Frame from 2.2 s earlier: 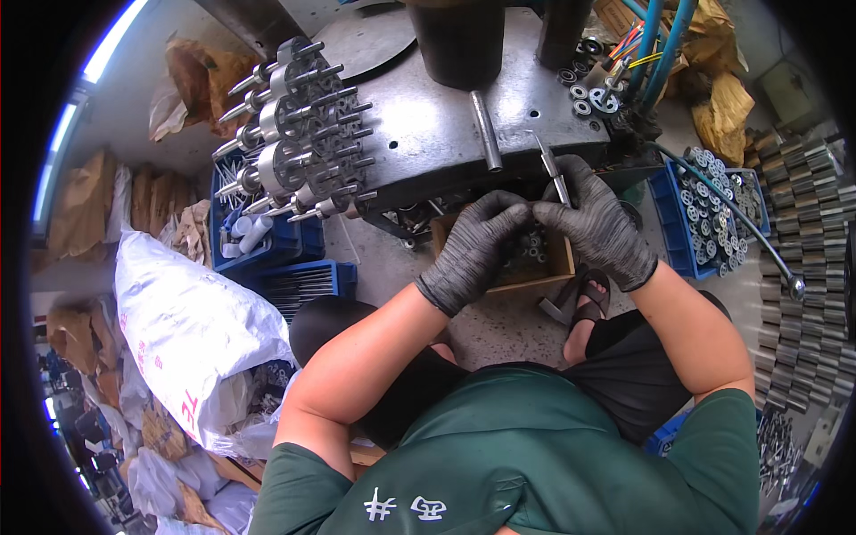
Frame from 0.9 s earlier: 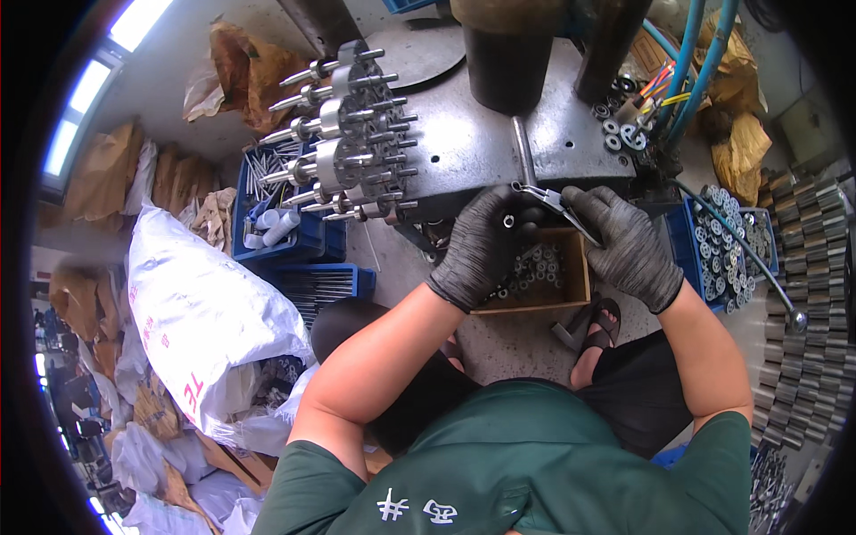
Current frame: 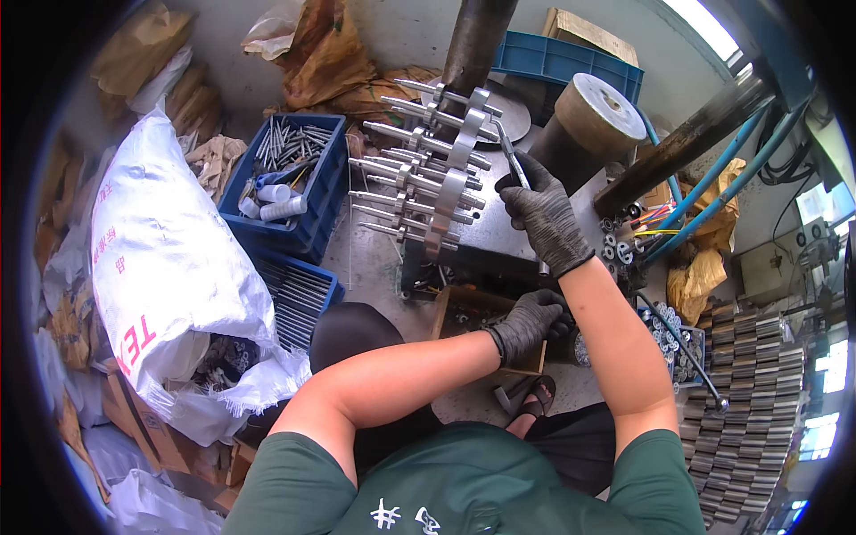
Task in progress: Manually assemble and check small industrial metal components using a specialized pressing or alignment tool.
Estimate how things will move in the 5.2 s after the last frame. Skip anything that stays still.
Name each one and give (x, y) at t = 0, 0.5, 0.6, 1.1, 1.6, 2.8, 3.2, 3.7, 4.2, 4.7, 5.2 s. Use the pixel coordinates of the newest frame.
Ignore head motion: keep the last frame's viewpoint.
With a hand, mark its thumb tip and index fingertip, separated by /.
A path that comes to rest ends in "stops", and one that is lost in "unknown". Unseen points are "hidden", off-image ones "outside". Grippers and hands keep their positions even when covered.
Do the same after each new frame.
bent-nose circlip pliers: (512, 159) (524, 157) (524, 158) (519, 145) (518, 149) (602, 279) (574, 299) (570, 294) (568, 290) (540, 220) (498, 176)
left hand: (566, 306)/(570, 305) (572, 306)/(572, 307) (572, 307)/(572, 308) (572, 313)/(573, 312) (575, 314)/(574, 315) (552, 279)/(551, 277) (534, 259)/(536, 261) (537, 267)/(535, 268) (535, 265)/(533, 267) (531, 315)/(544, 300) (522, 321)/(529, 317)
right hand: (503, 194)/(507, 157) (512, 193)/(514, 155) (513, 196)/(514, 156) (512, 189)/(515, 148) (509, 187)/(513, 148) (592, 315)/(598, 275) (588, 320)/(589, 282) (584, 316)/(581, 282) (584, 311)/(579, 278) (533, 250)/(537, 212) (486, 204)/(491, 171)

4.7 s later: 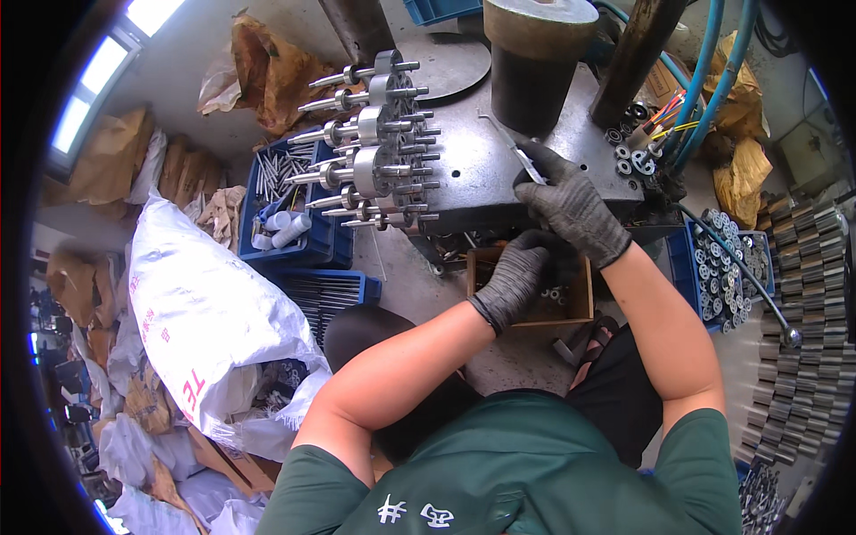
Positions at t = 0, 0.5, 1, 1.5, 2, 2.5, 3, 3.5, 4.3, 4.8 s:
bent-nose circlip pliers: (519, 155) (458, 125) (455, 121) (450, 125) (465, 127) (561, 194) (560, 224) (557, 219) (464, 146) (456, 143)
left hand: (551, 262)/(563, 240) (548, 270)/(556, 263) (553, 265)/(555, 263) (554, 266)/(550, 268) (559, 262)/(556, 246) (506, 211)/(511, 207) (513, 216)/(510, 214) (506, 207)/(506, 208) (527, 340)/(536, 329) (532, 335)/(536, 319)
right hand: (521, 191)/(514, 147) (454, 160)/(452, 123) (458, 157)/(449, 120) (448, 154)/(440, 118) (450, 158)/(449, 146) (569, 233)/(570, 169) (590, 244)/(566, 206) (592, 239)/(566, 203) (464, 174)/(462, 154) (457, 177)/(449, 144)

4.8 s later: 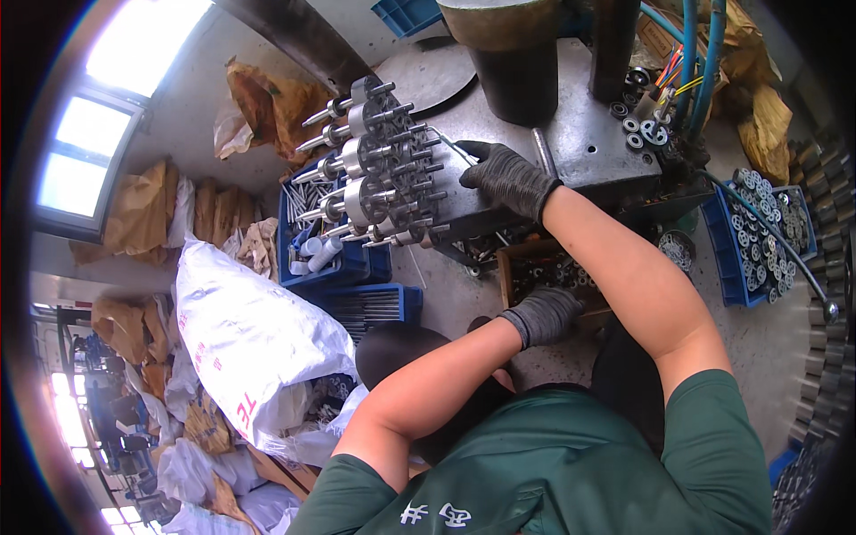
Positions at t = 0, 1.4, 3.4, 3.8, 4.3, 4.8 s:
bent-nose circlip pliers: (457, 150) (586, 214) (718, 170) (705, 192) (641, 208) (607, 217)
left hand: (569, 328)/(572, 311) (575, 323)/(589, 303) (631, 236)/(635, 229) (587, 241)/(586, 225) (558, 200)/(562, 202) (548, 201)/(548, 205)
right hand: (463, 184)/(453, 151) (577, 276)/(572, 202) (702, 233)/(711, 176) (691, 236)/(692, 150) (639, 251)/(633, 180) (646, 236)/(613, 195)

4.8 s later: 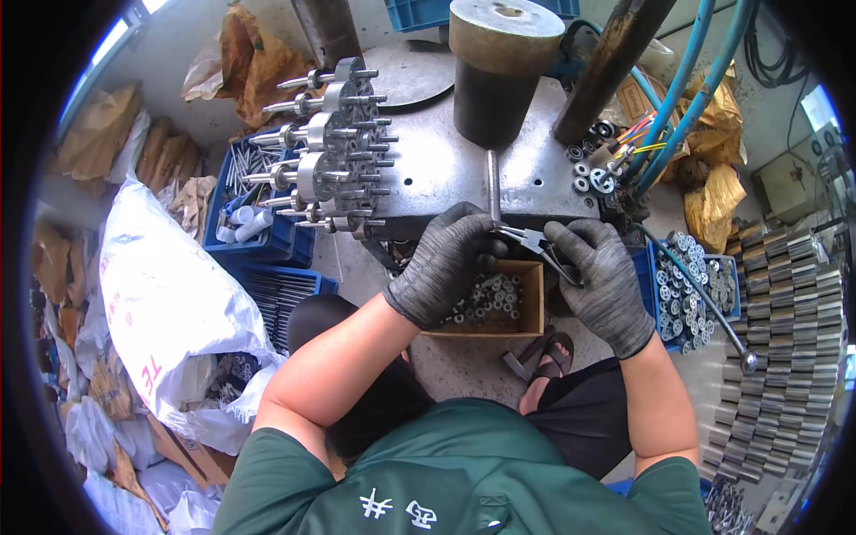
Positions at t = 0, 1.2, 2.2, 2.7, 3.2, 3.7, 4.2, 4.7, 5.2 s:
bent-nose circlip pliers: (540, 246) (530, 244) (543, 228) (432, 168) (423, 158) (422, 156) (417, 157) (410, 156) (405, 154)
left hand: (487, 219)/(486, 223) (480, 219)/(481, 220) (491, 226)/(496, 232) (513, 354)/(514, 345) (524, 349)/(525, 342) (521, 351)/(523, 345) (522, 350)/(524, 341) (521, 351)/(529, 339) (522, 348)/(534, 336)
right hand: (573, 270)/(551, 227) (557, 264)/(540, 226) (545, 260)/(541, 215) (432, 192)/(434, 192) (423, 178)/(425, 182) (423, 178)/(427, 180) (415, 176)/(418, 182) (404, 179)/(411, 188) (395, 167)/(403, 185)

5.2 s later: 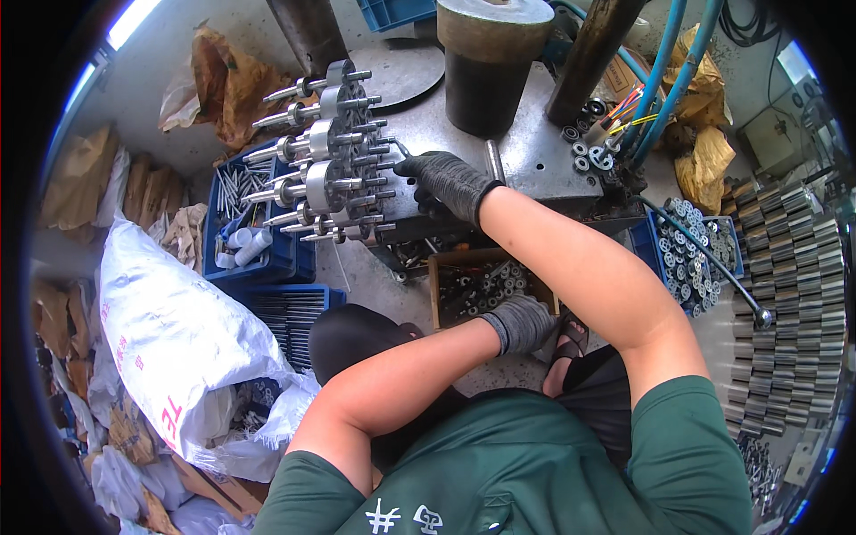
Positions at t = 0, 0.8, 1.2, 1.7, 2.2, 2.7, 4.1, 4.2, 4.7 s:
bent-nose circlip pliers: (405, 154) (611, 273) hidden hidden hidden hidden hidden hidden hidden
steel shaft with rotor disc: (318, 186) (318, 186) (318, 186) (318, 186) (318, 186) (318, 186) (318, 186) (320, 186) (353, 233)
small steel bushing: hidden hidden hidden hidden hidden hidden (530, 287) (538, 266) (522, 168)
left hand: (543, 332)/(553, 320) (534, 346)/(535, 336) (535, 341)/(538, 332) (561, 259)/(565, 234) (588, 255)/(586, 236) (597, 301)/(598, 284) (279, 221)/(286, 203) (283, 208)/(294, 193) (382, 206)/(371, 197)
right hand: (398, 168)/(407, 185) (606, 278)/(610, 275) (591, 262)/(608, 262) (526, 281)/(522, 263) (479, 312)/(479, 297) (480, 305)/(481, 299) (533, 295)/(531, 286) (544, 276)/(539, 265) (524, 175)/(526, 162)

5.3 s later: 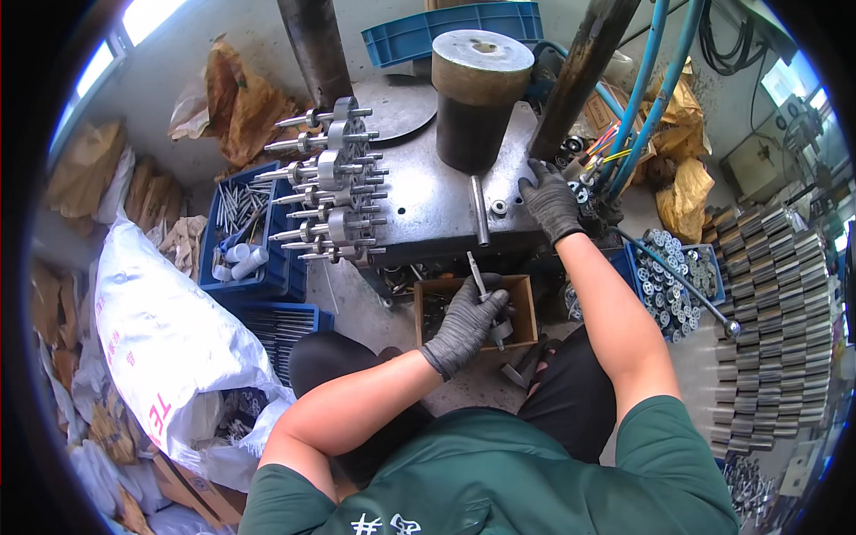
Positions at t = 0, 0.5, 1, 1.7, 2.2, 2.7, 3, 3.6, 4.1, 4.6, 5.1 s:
steel shaft with rotor disc: (492, 313) (495, 324) (505, 317) (508, 318) (513, 305) (513, 291) (491, 199) (507, 20) stops
steel spacer sleeve: hidden (512, 193) (520, 203) (527, 204) (522, 46) (510, 54) (510, 54) (510, 54) (510, 54) (510, 54) hidden
press lever with ball knob: (677, 274) (677, 274) (677, 274) (677, 274) (677, 274) (677, 274) (661, 263) (667, 267) (667, 273) (656, 297) (656, 296)
left hand: (504, 294)/(500, 281) (505, 313)/(501, 295) (515, 309)/(512, 297) (515, 313)/(512, 302) (522, 305)/(524, 303) (520, 296)/(527, 286) (505, 227)/(499, 192) (516, 33)/(501, 7) (523, 33)/(501, 8) (523, 35)/(500, 10) (521, 30)/(500, 21)
right hand: (520, 181)/(529, 163) (506, 198)/(507, 188) (531, 201)/(530, 194) (520, 206)/(526, 200) (524, 53)/(532, 50) (588, 133)/(588, 118) (682, 300)/(681, 273) (678, 319)/(676, 282) (691, 314)/(683, 287) (663, 361)/(662, 355) (666, 354)/(666, 348)

